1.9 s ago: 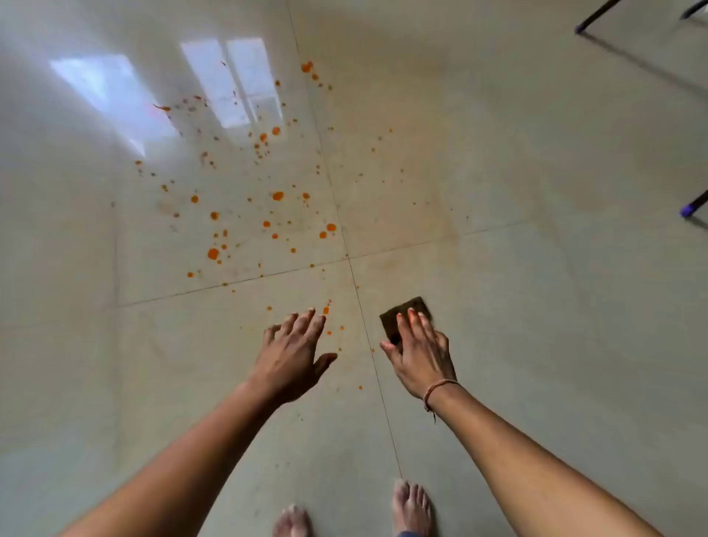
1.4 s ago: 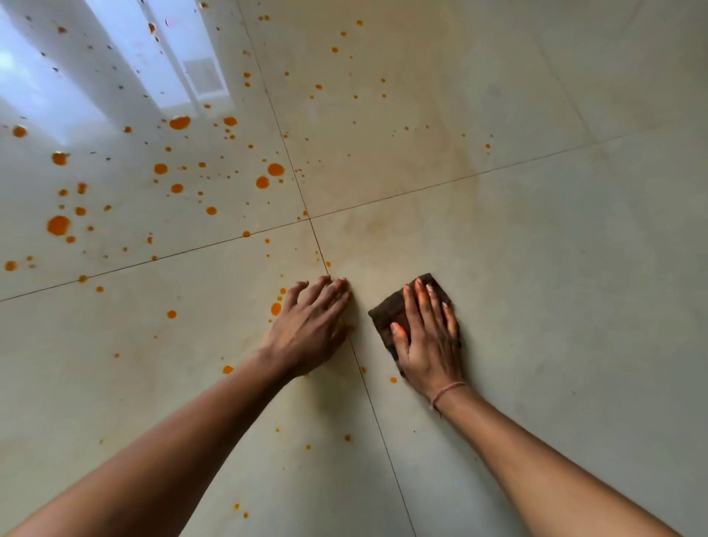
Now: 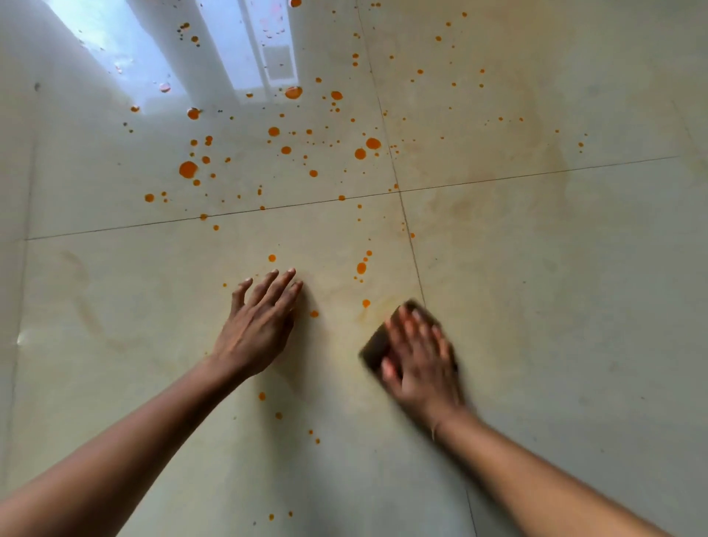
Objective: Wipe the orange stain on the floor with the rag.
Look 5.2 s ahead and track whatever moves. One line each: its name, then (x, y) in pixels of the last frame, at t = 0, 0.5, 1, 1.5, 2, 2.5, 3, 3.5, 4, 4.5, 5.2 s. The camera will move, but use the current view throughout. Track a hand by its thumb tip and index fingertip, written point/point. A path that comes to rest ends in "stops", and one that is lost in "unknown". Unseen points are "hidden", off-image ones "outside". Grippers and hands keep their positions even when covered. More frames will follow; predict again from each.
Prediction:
dark brown rag: (403, 345) (352, 307) (284, 387) (310, 440) (289, 461) outside (208, 427) (113, 385) (114, 495) (214, 415) (244, 331)
left hand: (288, 316)/(293, 284) (250, 342)/(254, 311) (196, 378)/(192, 348) (177, 413)/(164, 379) (154, 482)/(130, 449) outside (100, 490)/(68, 465) (27, 487)/(15, 458) (23, 492)/(13, 459) (46, 447)/(25, 434) (144, 320)/(104, 302)
right hand: (385, 360)/(391, 317) (330, 323)/(339, 280) (271, 417)/(260, 368) (314, 482)/(280, 438) (299, 499)/(252, 474) outside (216, 463)/(183, 427) (98, 416)/(89, 368) outside/(78, 498) (216, 448)/(193, 402) (227, 350)/(233, 303)

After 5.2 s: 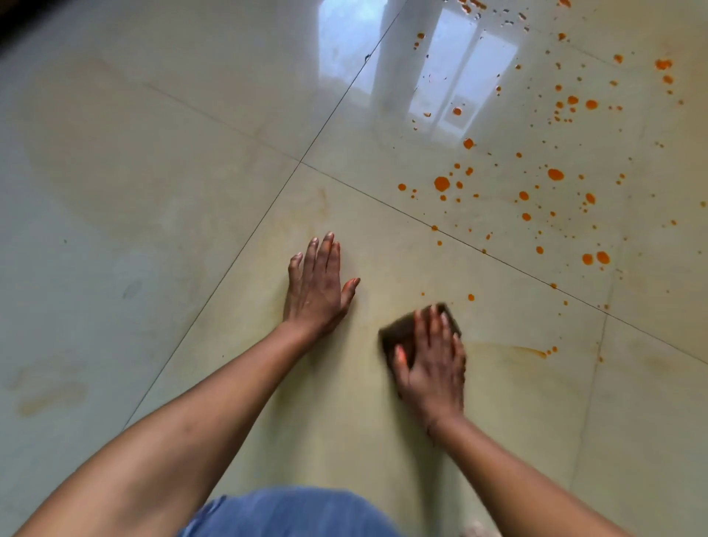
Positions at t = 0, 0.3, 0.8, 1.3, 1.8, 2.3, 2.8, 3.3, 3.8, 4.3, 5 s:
dark brown rag: (420, 342) (420, 330) (449, 282) (460, 338) (539, 339) (555, 391) (583, 331) (545, 332) (568, 327) (597, 340) (546, 313)
left hand: (353, 280)/(331, 244) (351, 276)/(330, 240) (350, 276)/(329, 243) (356, 279)/(345, 255) (463, 325)/(454, 283) (511, 341)/(504, 274) (510, 339)/(497, 282) (507, 335)/(498, 280) (514, 348)/(518, 270) (502, 349)/(519, 272) (496, 299)/(505, 224)
right hand: (400, 348)/(420, 312) (399, 346)/(416, 307) (427, 283)/(451, 252) (440, 340)/(464, 308) (520, 328)/(552, 312) (534, 382)/(564, 364) (565, 317)/(598, 306) (526, 330)/(552, 305) (552, 335)/(556, 293) (580, 339)/(603, 314) (526, 325)/(540, 291)

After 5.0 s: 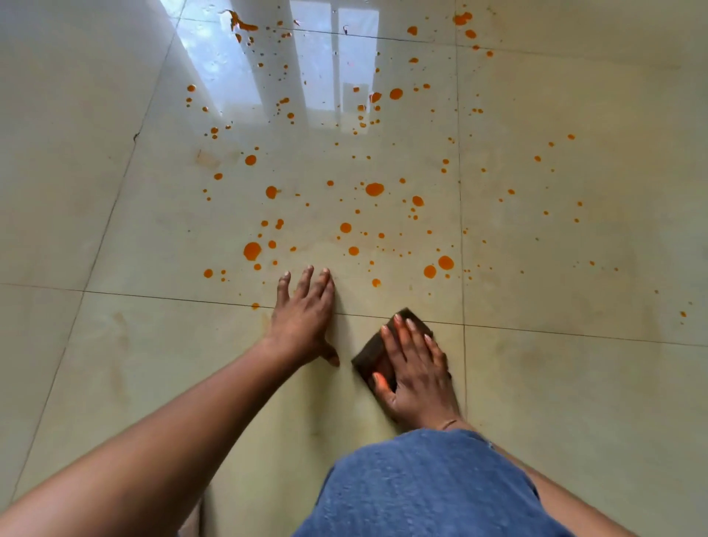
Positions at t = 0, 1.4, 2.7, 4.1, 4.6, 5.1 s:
dark brown rag: (398, 353) (287, 307) (255, 310) (253, 222) (248, 198) (223, 175)
left hand: (341, 360)/(327, 272) (213, 348)/(152, 277) (210, 347)/(151, 278) (196, 199)/(175, 165) (180, 189)/(177, 166) (151, 180)/(151, 162)
right hand: (378, 377)/(389, 328) (271, 333)/(272, 288) (247, 338)/(229, 300) (232, 235)/(252, 198) (228, 213)/(244, 175) (204, 192)/(213, 153)

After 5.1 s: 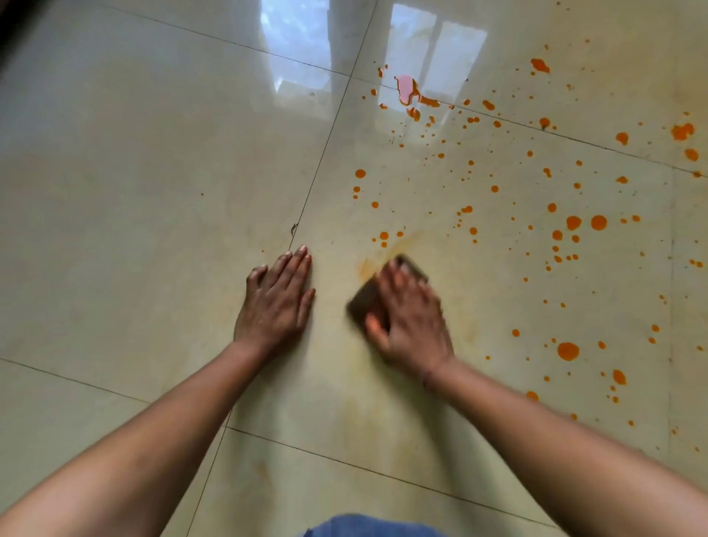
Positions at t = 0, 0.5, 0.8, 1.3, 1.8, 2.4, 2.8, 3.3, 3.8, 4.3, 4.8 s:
dark brown rag: (391, 299) (378, 256) (389, 256) (364, 260) (379, 330) (388, 201) (381, 200) (348, 163) (335, 233) (390, 270) (452, 310)
left hand: (308, 290)/(304, 259) (305, 287)/(304, 259) (302, 289)/(303, 260) (300, 289)/(303, 260) (308, 281)/(303, 255) (297, 223)/(286, 195) (289, 221)/(285, 195) (288, 223)/(285, 194) (288, 224)/(286, 196) (288, 221)/(285, 191) (388, 248)/(380, 216)
right hand: (367, 316)/(381, 267) (354, 272)/(375, 228) (365, 269)/(383, 226) (341, 278)/(356, 231) (361, 358)/(365, 305) (363, 211)/(384, 171) (360, 212)/(376, 172) (326, 179)/(341, 142) (327, 258)/(321, 218) (375, 291)/(378, 245) (430, 324)/(451, 281)

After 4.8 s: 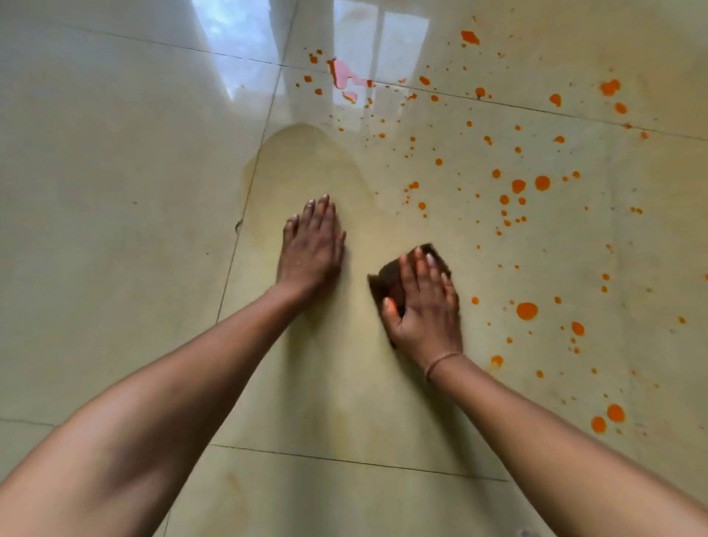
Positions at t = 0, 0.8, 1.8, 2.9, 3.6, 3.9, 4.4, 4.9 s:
dark brown rag: (409, 287) (472, 344) (522, 262) (535, 291) (637, 399) (668, 440) (607, 347) (581, 341)
left hand: (338, 234)/(326, 203) (423, 271)/(420, 235) (424, 272)/(421, 235) (423, 268)/(420, 234) (528, 315)/(526, 274) (530, 317)/(530, 275) (527, 315)/(528, 276) (524, 303)/(527, 273)
right hand: (389, 304)/(405, 259) (448, 360)/(471, 313) (495, 263)/(528, 234) (512, 294)/(539, 263) (610, 385)/(651, 371) (645, 416)/(686, 412) (581, 338)/(621, 322) (558, 339)/(590, 313)

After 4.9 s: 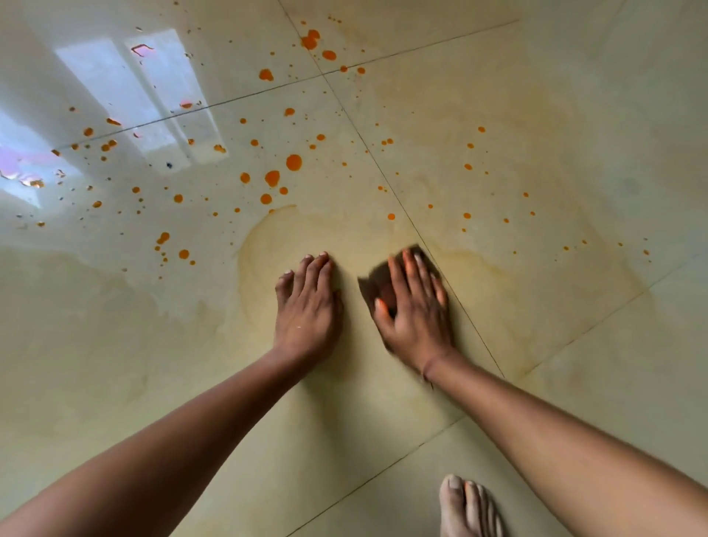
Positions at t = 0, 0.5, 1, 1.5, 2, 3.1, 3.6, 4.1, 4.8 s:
dark brown rag: (399, 288) (381, 203) (375, 148) (363, 199) (362, 185) (262, 214) (162, 205) (170, 297) (128, 255)
left hand: (333, 287)/(325, 256) (341, 251)/(323, 215) (341, 253)/(323, 219) (339, 251)/(322, 221) (339, 247)/(317, 207) (143, 287)/(88, 276) (111, 306)/(72, 283) (69, 313)/(64, 277) outside
right hand: (379, 300)/(395, 258) (361, 214)/(376, 177) (351, 153)/(370, 122) (352, 219)/(348, 181) (349, 206)/(347, 166) (269, 244)/(229, 211) (155, 237)/(132, 191) (187, 335)/(138, 308) (117, 295)/(105, 238)

